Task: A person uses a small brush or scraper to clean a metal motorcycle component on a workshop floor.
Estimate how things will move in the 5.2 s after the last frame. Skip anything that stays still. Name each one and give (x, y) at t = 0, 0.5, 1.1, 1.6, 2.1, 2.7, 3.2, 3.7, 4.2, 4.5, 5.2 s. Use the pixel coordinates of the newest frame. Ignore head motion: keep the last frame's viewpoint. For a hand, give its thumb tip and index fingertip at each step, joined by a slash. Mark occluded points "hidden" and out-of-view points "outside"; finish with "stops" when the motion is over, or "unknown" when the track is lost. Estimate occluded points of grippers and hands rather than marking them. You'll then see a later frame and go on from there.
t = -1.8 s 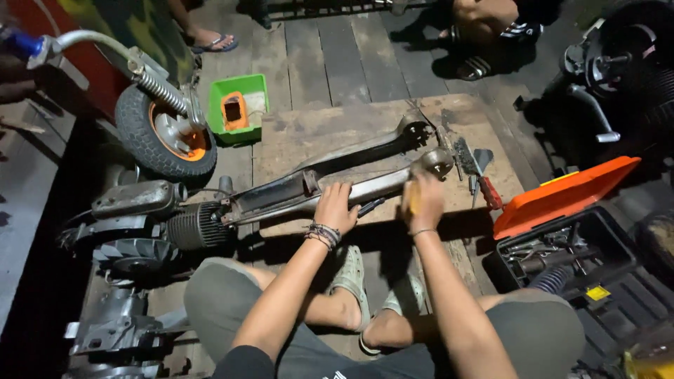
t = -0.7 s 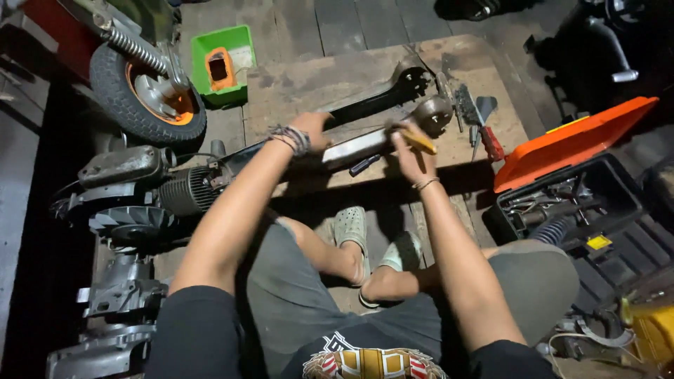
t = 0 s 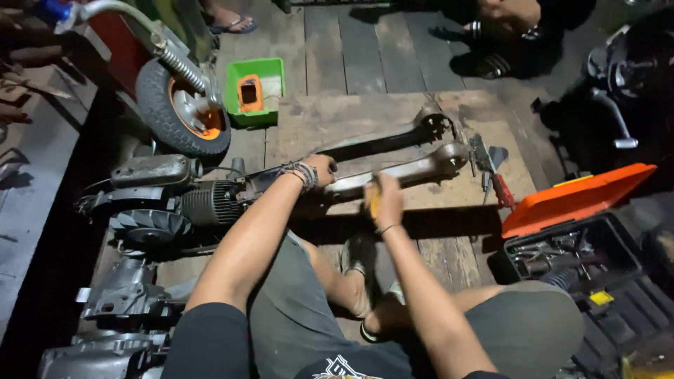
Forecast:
small brush with yellow-orange handle: (374, 198) (378, 189) (363, 199) (452, 174) (441, 175) (431, 184) (515, 165) (497, 170) (484, 178) (451, 181) (398, 185)
left hand: (335, 177)/(335, 169) (318, 186)/(314, 183) (309, 175)/(310, 170) (335, 168)/(339, 160) (406, 176)/(411, 162) (404, 177)/(405, 171) (404, 185)/(405, 173) (421, 186)/(435, 160) (410, 183)/(417, 160) (399, 174)/(401, 152) (330, 160)/(328, 144)
right hand: (383, 172)/(378, 170) (386, 168)/(387, 165) (353, 179)/(356, 172) (434, 161)/(447, 159) (430, 167)/(437, 168) (422, 177)/(427, 174) (496, 136)/(490, 160) (464, 149)/(470, 167) (465, 167)/(468, 184) (429, 172)/(432, 177) (398, 173)/(402, 167)

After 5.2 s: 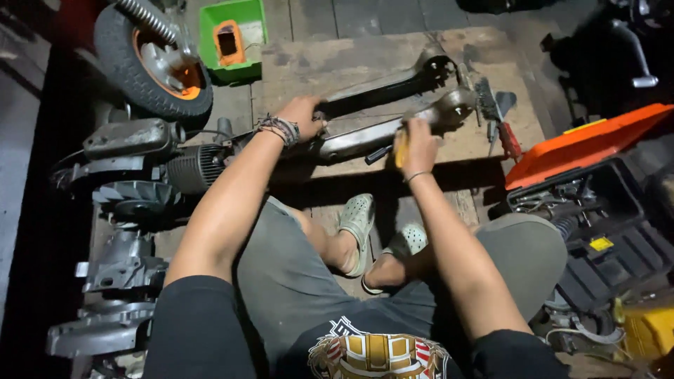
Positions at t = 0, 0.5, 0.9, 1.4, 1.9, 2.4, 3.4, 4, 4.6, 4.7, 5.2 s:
small brush with yellow-orange handle: (401, 145) (393, 154) (354, 166) (308, 177) (252, 170) (348, 70) (348, 64) (346, 72) (339, 90) (341, 86) (332, 91)
left hand: (326, 120)/(323, 102) (289, 138)/(287, 121) (282, 139)/(279, 124) (242, 137)/(231, 120) (217, 132)/(215, 121) (244, 124)/(244, 109) (302, 112)/(296, 121) (290, 122)/(295, 120) (292, 117)/(296, 113) stops
right hand: (401, 132)/(405, 124) (380, 136)/(384, 126) (341, 150)/(345, 144) (294, 162)/(297, 153) (223, 176)/(228, 169) (310, 82)/(324, 74) (328, 80)/(328, 79) (342, 90)/(347, 93) (326, 107)/(330, 102) (329, 110)/(331, 103) (315, 111)/(318, 104)

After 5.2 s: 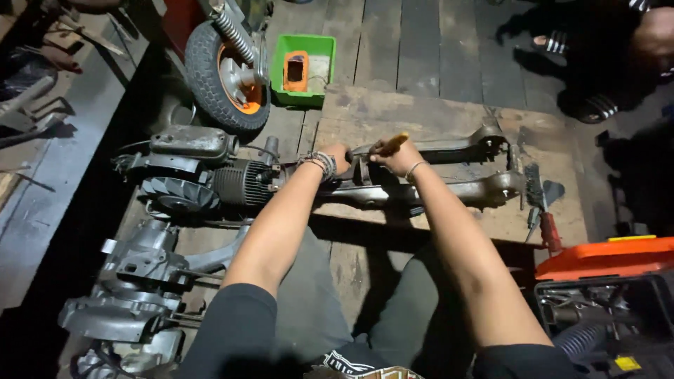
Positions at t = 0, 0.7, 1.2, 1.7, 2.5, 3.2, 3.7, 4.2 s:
small brush with yellow-orange handle: (391, 145) (405, 136) (412, 146) (412, 140) (403, 142) (409, 135) (387, 147) (392, 140)
right hand: (370, 161)/(374, 154) (377, 144)/(389, 148) (401, 161)/(413, 155) (385, 153)/(392, 150) (384, 161)/(397, 161) (386, 144)/(393, 144) (373, 161)/(378, 156) (375, 148)/(383, 154)

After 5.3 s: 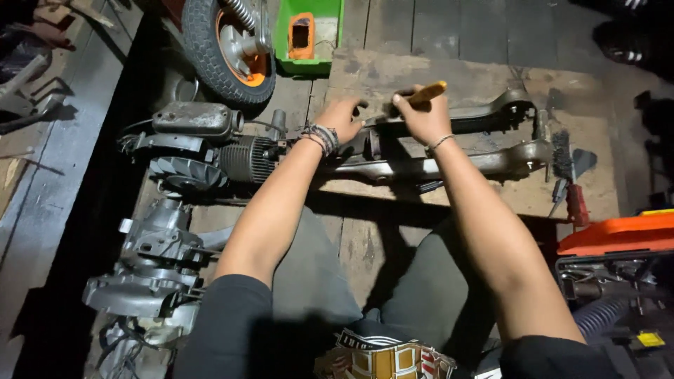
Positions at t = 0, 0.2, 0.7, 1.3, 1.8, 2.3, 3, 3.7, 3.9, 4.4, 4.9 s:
small brush with yellow-orange handle: (422, 95) (415, 90) (413, 75) (346, 104) (351, 108) (339, 91) (361, 120) (351, 107) (359, 110) (359, 115) (324, 81)
left hand: (364, 119)/(363, 102) (381, 116)/(376, 92) (387, 113)/(392, 91) (354, 112)/(349, 106) (360, 120)/(357, 110) (354, 105)/(350, 90) (366, 137)/(361, 132) (360, 121)/(355, 122) (366, 126)/(353, 128) (364, 126)/(356, 131) (336, 83)/(327, 101)
right hand: (394, 98)/(398, 95) (393, 94)/(400, 92) (396, 95)/(412, 89) (406, 96)/(417, 80) (412, 98)/(421, 83) (418, 98)/(424, 83) (417, 102)/(426, 87) (417, 104)/(426, 87) (415, 105)/(422, 89) (413, 108)/(421, 91) (422, 104)/(429, 90)

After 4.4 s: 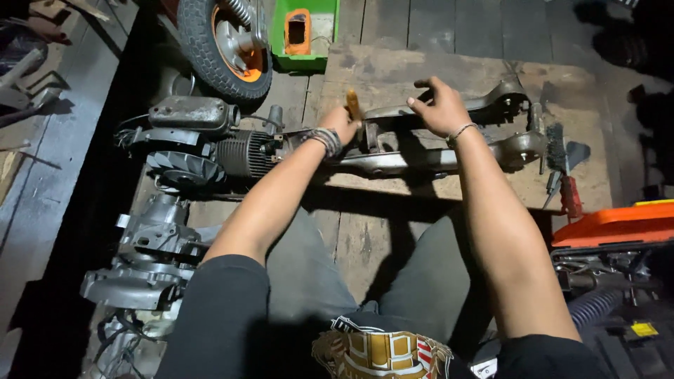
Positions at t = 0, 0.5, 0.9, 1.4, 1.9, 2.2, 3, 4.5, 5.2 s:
small brush with yellow-orange handle: (355, 109) (320, 75) (343, 78) (406, 85) (425, 100) (433, 105) (462, 115) (384, 112) (387, 98)
left hand: (360, 120)/(352, 125) (332, 77)/(323, 95) (354, 82)/(353, 79) (418, 92)/(412, 82) (429, 106)/(434, 106) (439, 123)/(433, 117) (458, 130)/(457, 120) (393, 127)/(391, 120) (401, 119)/(390, 110)
right hand: (409, 101)/(416, 85) (418, 97)/(425, 84) (421, 100)/(428, 87) (443, 108)/(450, 95) (497, 121)/(509, 104) (516, 130)/(546, 108) (521, 134)/(529, 118) (435, 115)/(441, 103) (385, 134)/(391, 122)

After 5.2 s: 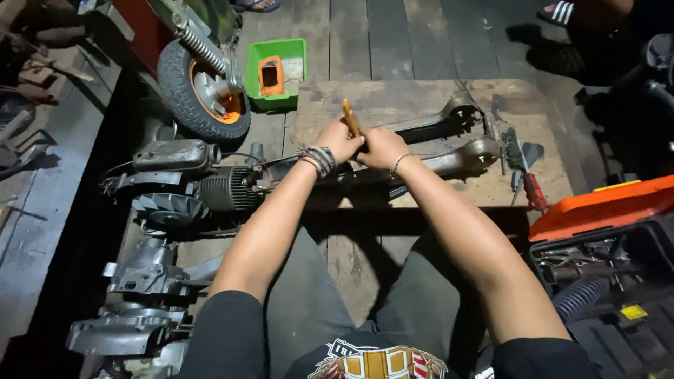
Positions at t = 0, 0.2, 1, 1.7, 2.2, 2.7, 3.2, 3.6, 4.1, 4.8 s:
small brush with yellow-orange handle: (352, 123) (370, 119) (357, 133) (357, 144) (368, 134) (372, 127) (375, 135) (374, 131) (372, 129) (367, 136)
left hand: (366, 139)/(357, 133) (360, 139)/(356, 113) (323, 144)/(327, 137) (323, 149)/(326, 140) (328, 152)/(328, 142) (330, 153)/(330, 145) stops
right hand: (354, 155)/(360, 144) (364, 142)/(367, 134) (340, 144)/(346, 138) (347, 161)/(351, 156) (353, 154)/(359, 150) (346, 144)/(353, 146) (367, 152)/(378, 146) (359, 151)/(375, 146) (350, 151)/(353, 153) (351, 151)/(359, 149)

